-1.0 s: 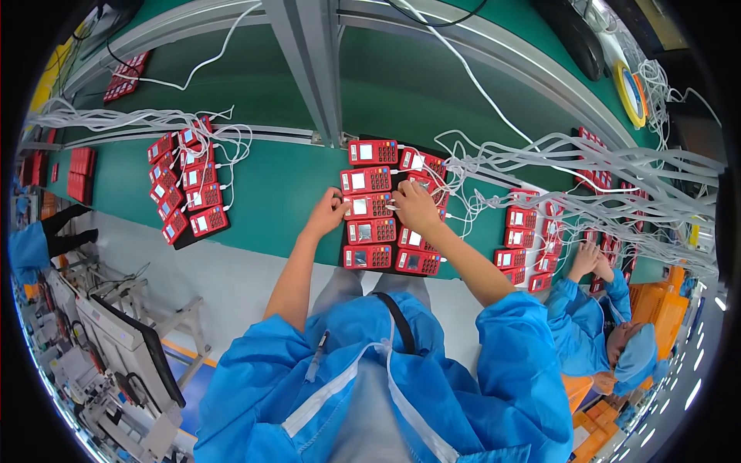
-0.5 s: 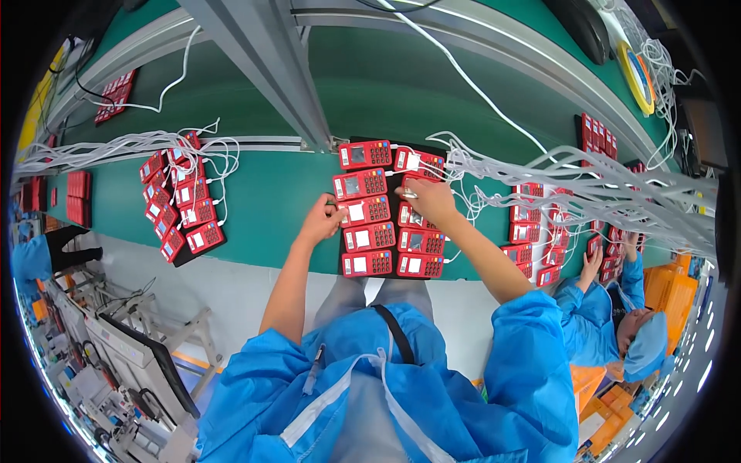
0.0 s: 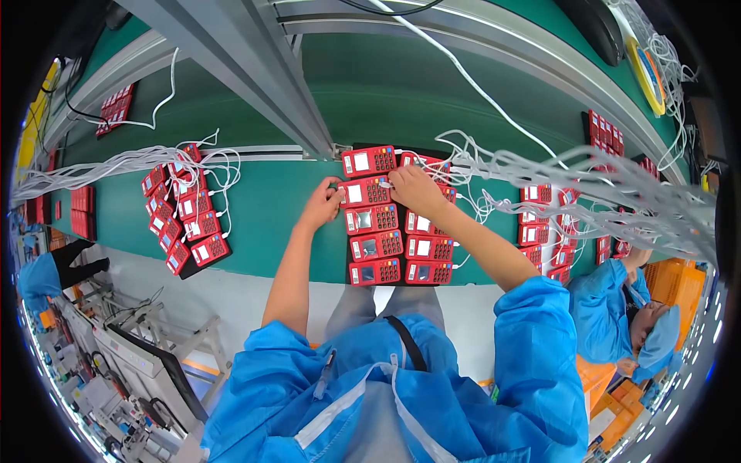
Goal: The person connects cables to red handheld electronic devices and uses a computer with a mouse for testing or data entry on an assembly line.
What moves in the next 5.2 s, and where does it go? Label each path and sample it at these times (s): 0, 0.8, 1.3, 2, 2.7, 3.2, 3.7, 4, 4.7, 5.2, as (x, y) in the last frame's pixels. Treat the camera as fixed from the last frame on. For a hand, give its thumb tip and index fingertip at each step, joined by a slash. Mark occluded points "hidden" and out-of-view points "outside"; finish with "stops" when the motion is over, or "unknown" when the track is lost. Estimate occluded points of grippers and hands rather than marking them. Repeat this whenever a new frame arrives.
white USB cable: (401, 152) (402, 158) (428, 156) hidden hidden hidden hidden hidden hidden hidden
left hand: (345, 191)/(343, 185) (348, 164)/(344, 170) (356, 164)/(354, 171) (426, 288)/(434, 252) (425, 285)/(431, 241) (426, 283)/(422, 231) (432, 284)/(426, 224) (431, 285)/(426, 226) (438, 280)/(425, 223) (437, 211)/(428, 176)
right hand: (391, 190)/(392, 179) (401, 161)/(399, 149) (414, 165)/(419, 159) (450, 268)/(452, 256) (457, 254)/(461, 243) (455, 240)/(460, 227) (446, 223)/(450, 215) (446, 226)/(451, 220) (450, 221)/(462, 215) (448, 193)/(450, 185)

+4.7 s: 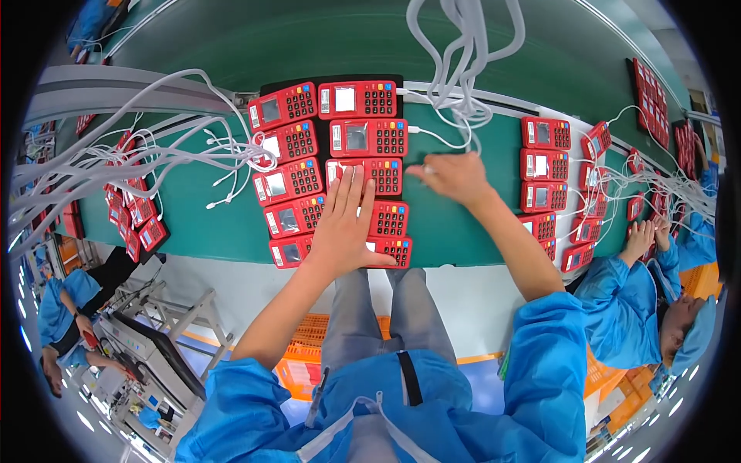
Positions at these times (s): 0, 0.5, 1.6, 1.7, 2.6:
left hand: (396, 260)/(370, 180) (384, 162)/(365, 113) (313, 126)/(293, 93) (283, 133)/(264, 106) (289, 140)/(270, 103)
right hand: (415, 175)/(431, 166) (406, 136)/(408, 123) (376, 131)/(375, 100) (376, 127)/(377, 100) (383, 162)/(386, 140)

